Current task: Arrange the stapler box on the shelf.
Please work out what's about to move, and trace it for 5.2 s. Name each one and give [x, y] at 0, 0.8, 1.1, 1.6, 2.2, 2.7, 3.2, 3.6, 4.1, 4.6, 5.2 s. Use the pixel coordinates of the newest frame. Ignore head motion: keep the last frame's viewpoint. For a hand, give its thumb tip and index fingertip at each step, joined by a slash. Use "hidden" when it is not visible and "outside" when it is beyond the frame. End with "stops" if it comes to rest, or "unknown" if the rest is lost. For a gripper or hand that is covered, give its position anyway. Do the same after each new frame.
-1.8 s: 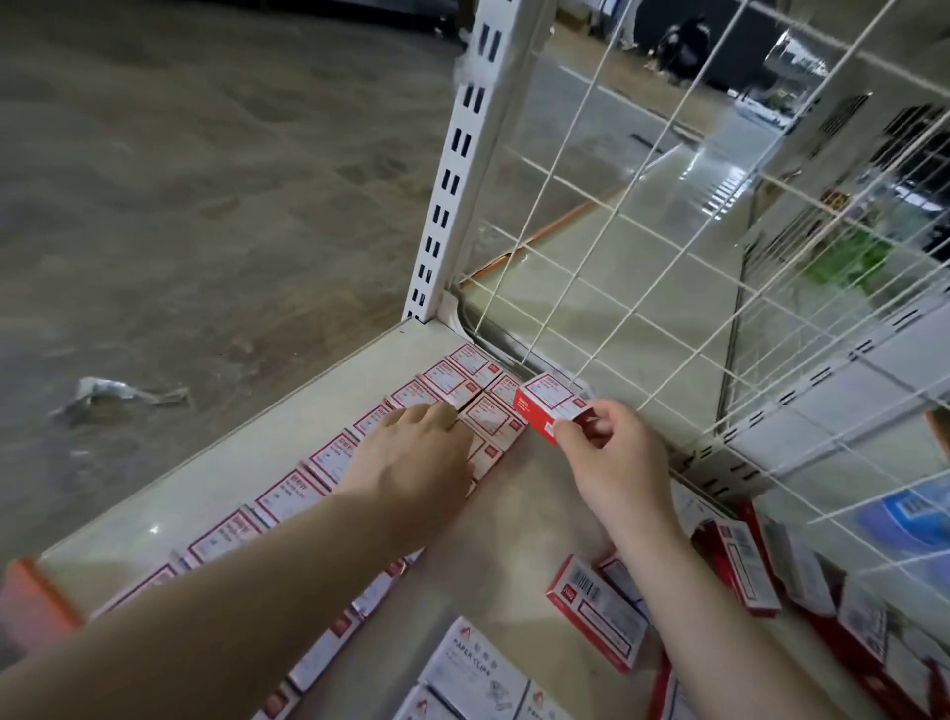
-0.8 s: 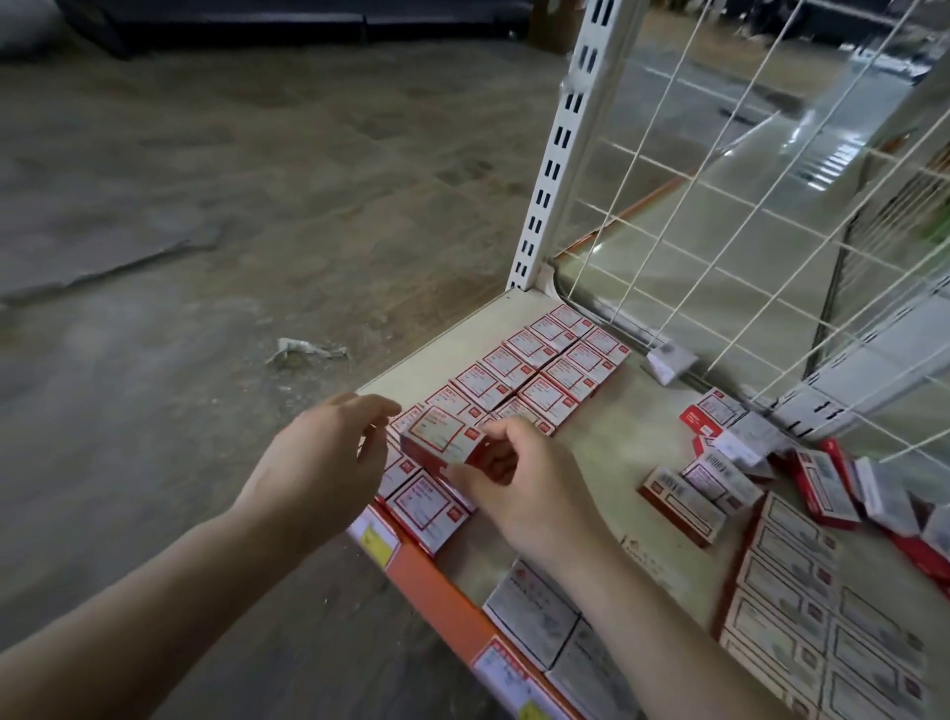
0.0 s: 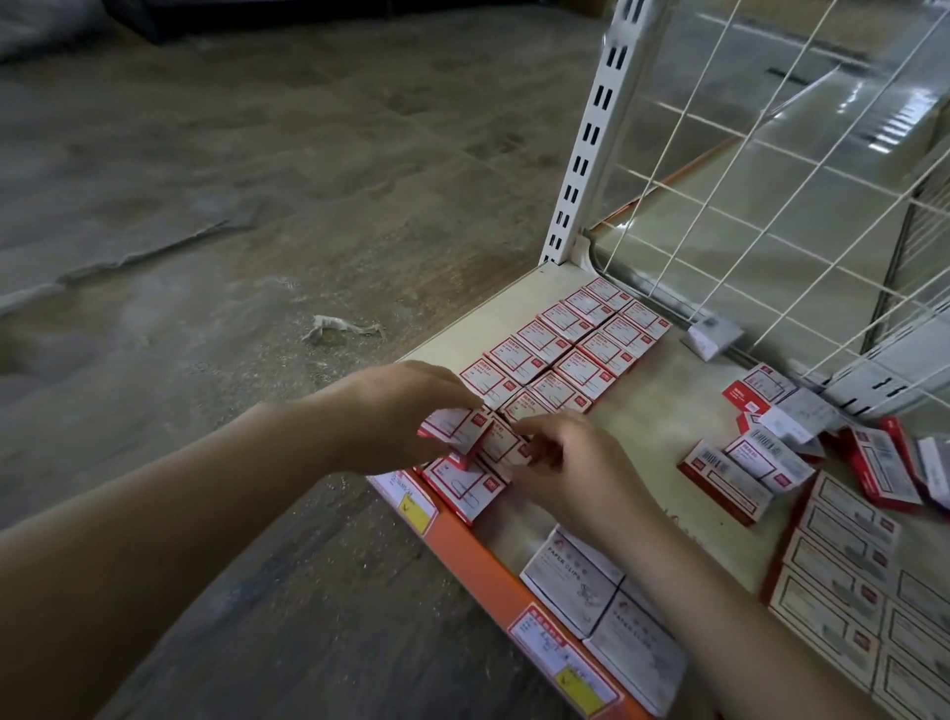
red and white staple box: [456, 429] [422, 426] [425, 428] [427, 429] [427, 429] [427, 431] [417, 415] stops
red and white staple box: [769, 459] [769, 459] [769, 459] [769, 459] [769, 459] [769, 459] [769, 459] [769, 459] [771, 457] [790, 466] [804, 565]
left hand: [462, 438]/[500, 389] [422, 426]/[455, 394] [422, 431]/[471, 391] [424, 432]/[472, 393] [426, 431]/[470, 395] [421, 434]/[477, 386] [542, 449]/[571, 422] [691, 507]/[691, 482] [691, 499]/[670, 492] [721, 487]/[709, 444] [776, 540]/[768, 500]
right hand: [506, 452]/[509, 402] [469, 447]/[470, 402] [471, 446]/[472, 395] [469, 446]/[472, 395] [471, 446]/[472, 395] [475, 443]/[473, 390] [629, 463]/[613, 427] [762, 522]/[745, 487] [790, 472]/[793, 456] [832, 471]/[811, 451] [850, 560]/[816, 521]

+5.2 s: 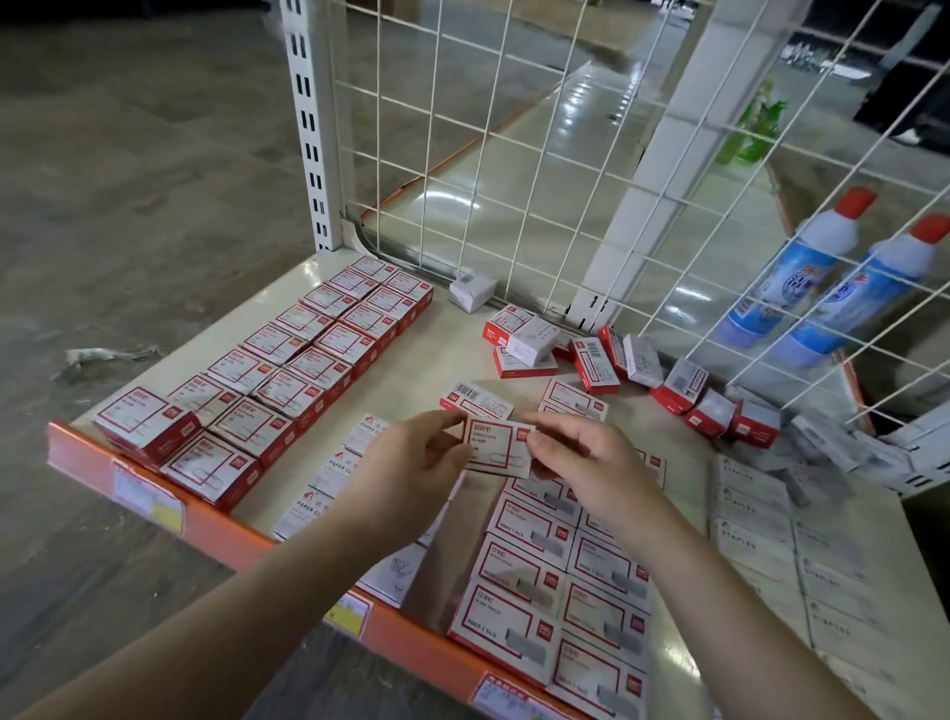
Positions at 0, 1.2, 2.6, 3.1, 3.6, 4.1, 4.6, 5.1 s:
red and white staple box: [497, 447] [442, 434] [173, 452] [166, 455] [164, 455] [160, 456] [155, 456] [216, 456]
left hand: [471, 433]/[477, 406] [405, 422]/[415, 395] [126, 445]/[181, 401] [118, 445]/[180, 397] [121, 444]/[182, 394] [119, 444]/[182, 391] [126, 438]/[189, 398] [226, 415]/[258, 387]
right hand: [523, 431]/[508, 412] [438, 480]/[463, 434] [175, 483]/[230, 439] [175, 485]/[232, 434] [179, 481]/[229, 438] [182, 484]/[236, 439] [183, 482]/[231, 439] [348, 445]/[355, 417]

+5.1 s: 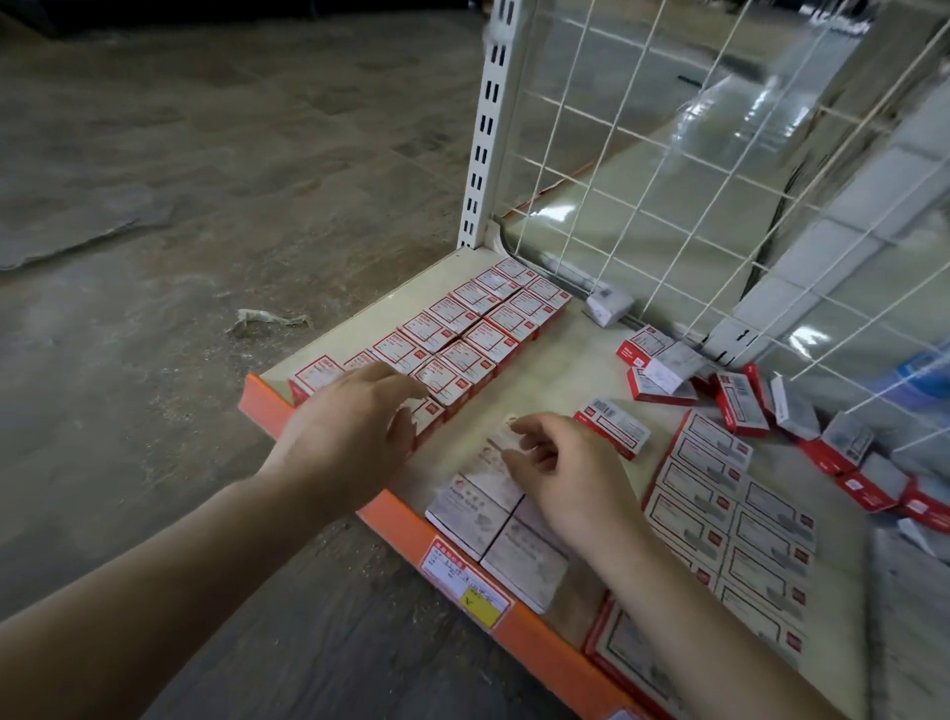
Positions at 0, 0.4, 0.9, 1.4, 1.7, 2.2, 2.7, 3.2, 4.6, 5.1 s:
red and white staple box: [612, 426] [612, 426] [612, 426] [610, 424] [654, 450] [728, 523] [713, 522] [723, 501] [717, 479] [720, 496]
left hand: [407, 394]/[431, 373] [582, 453]/[604, 431] [620, 471]/[623, 462] [610, 462]/[620, 451] [599, 447]/[613, 413] [710, 522]/[695, 514] [681, 468]/[679, 486] [682, 501]/[690, 510] [667, 478]/[696, 505] [679, 488]/[698, 478]
right hand: [503, 442]/[507, 415] [624, 474]/[618, 449] [663, 469]/[663, 438] [628, 435]/[639, 425] [666, 466]/[683, 433] [753, 539]/[749, 514] [733, 552]/[736, 467] [730, 540]/[747, 481] [737, 511]/[745, 453] [736, 536]/[748, 475]

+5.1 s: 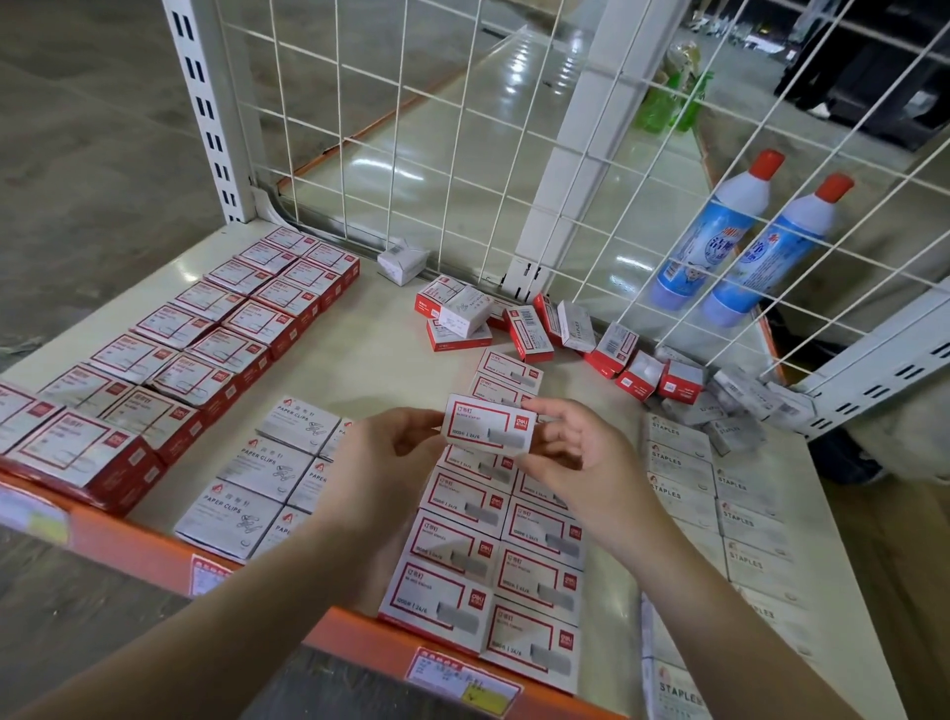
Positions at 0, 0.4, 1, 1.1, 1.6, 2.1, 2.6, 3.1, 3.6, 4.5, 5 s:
red and white staple box: [488, 425] [498, 432] [554, 430] [565, 429] [582, 389] [571, 393] stops
red and white staple box: [528, 333] [528, 333] [528, 333] [528, 333] [528, 333] [528, 333] [528, 333] [528, 333] [529, 331] [560, 423] [535, 449]
left hand: [448, 428]/[461, 413] [451, 436]/[465, 416] [508, 441]/[511, 405] [512, 442]/[520, 406] [544, 430]/[549, 381] [551, 419]/[558, 389] [554, 411]/[562, 374] [516, 389]/[515, 356] [507, 393]/[510, 366] [528, 420]/[534, 374] [491, 414]/[496, 426]
right hand: [510, 457]/[513, 398] [524, 460]/[516, 395] [578, 461]/[575, 410] [589, 459]/[585, 410] [603, 405]/[595, 384] [591, 412]/[583, 384] [588, 409]/[575, 397] [562, 368]/[573, 346] [522, 348]/[537, 352] [594, 428]/[589, 436] [585, 433]/[559, 437]

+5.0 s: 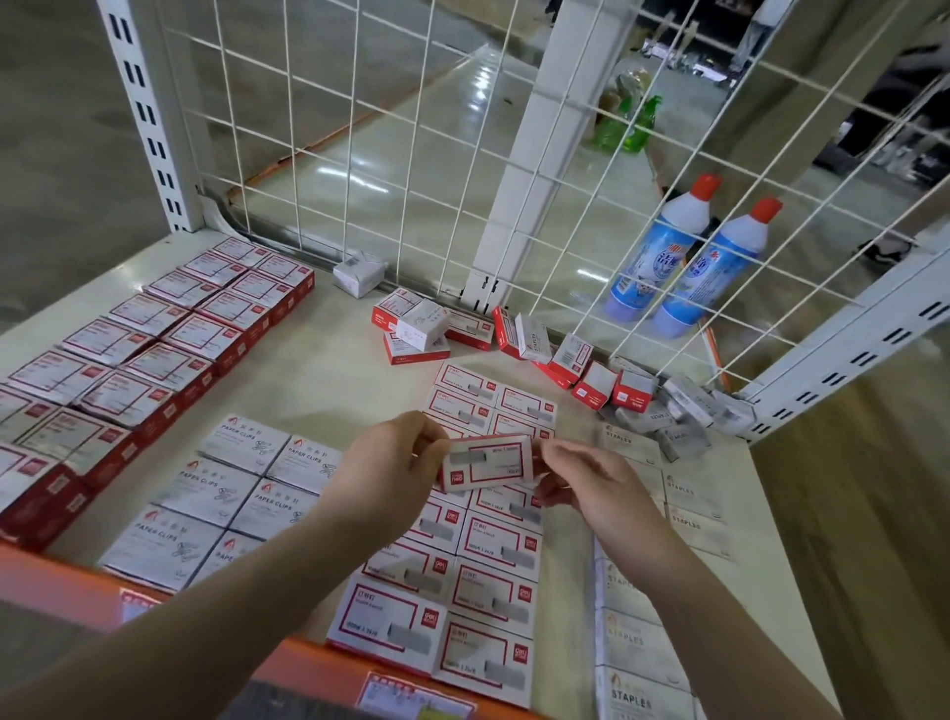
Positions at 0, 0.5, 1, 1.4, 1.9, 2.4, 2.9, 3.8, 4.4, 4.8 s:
left hand: [445, 429]/[450, 440] [446, 434]/[450, 439] [432, 436]/[441, 448] [439, 442]/[448, 456] [441, 446]/[449, 456] [441, 435]/[445, 447] [437, 437]/[445, 453] [469, 411]/[479, 421] [441, 444]/[452, 454] [452, 465]/[456, 453]
right hand: [537, 446]/[513, 450] [507, 469]/[502, 449] [514, 462]/[510, 427] [521, 467]/[512, 444] [525, 468]/[513, 446] [505, 469]/[490, 423] [504, 462]/[486, 440] [502, 461]/[502, 438] [499, 482]/[502, 431] [506, 485]/[505, 427]

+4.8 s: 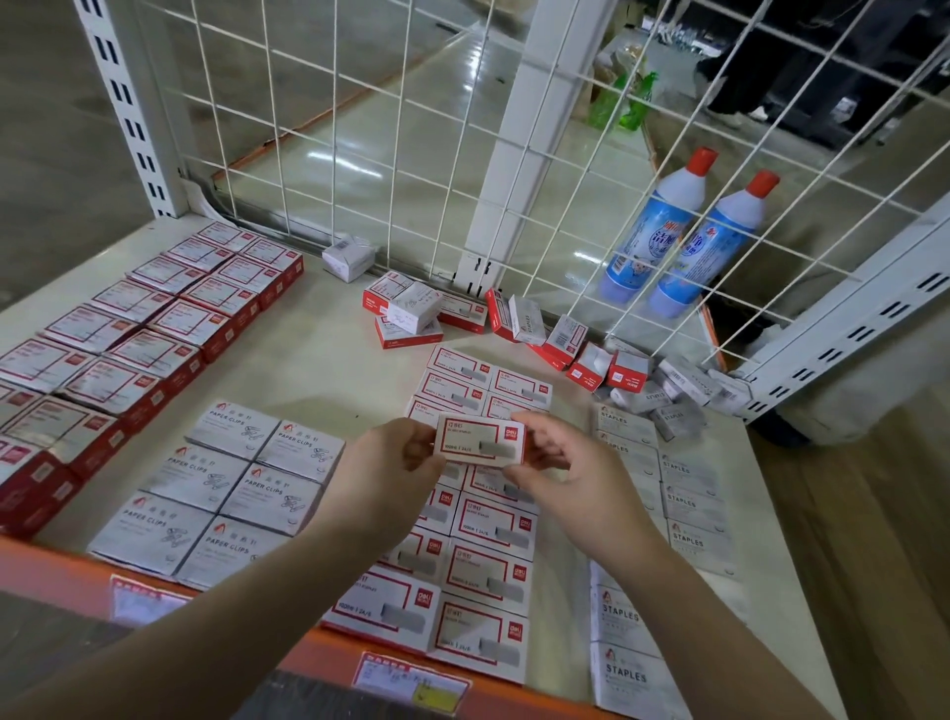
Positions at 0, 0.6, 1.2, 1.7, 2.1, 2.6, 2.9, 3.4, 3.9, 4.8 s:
red and white staple box: [479, 439] [492, 447] [508, 570] [497, 602] [483, 625] [481, 624] [482, 629] [482, 629] [482, 629] hidden
left hand: [445, 447]/[449, 435] [460, 453]/[456, 426] [485, 578]/[491, 527] [461, 638]/[491, 552] [458, 641]/[490, 558] [460, 640]/[487, 559] [489, 623]/[505, 542] [482, 472]/[485, 427] [472, 414]/[476, 381] [469, 410]/[476, 378]
right hand: [499, 465]/[498, 407] [518, 481]/[520, 430] [528, 592]/[524, 540] [514, 639]/[514, 569] [498, 674]/[504, 598] [495, 681]/[502, 601] [518, 629]/[521, 574] [520, 479]/[513, 466] [523, 348]/[536, 336] [529, 337]/[537, 338]

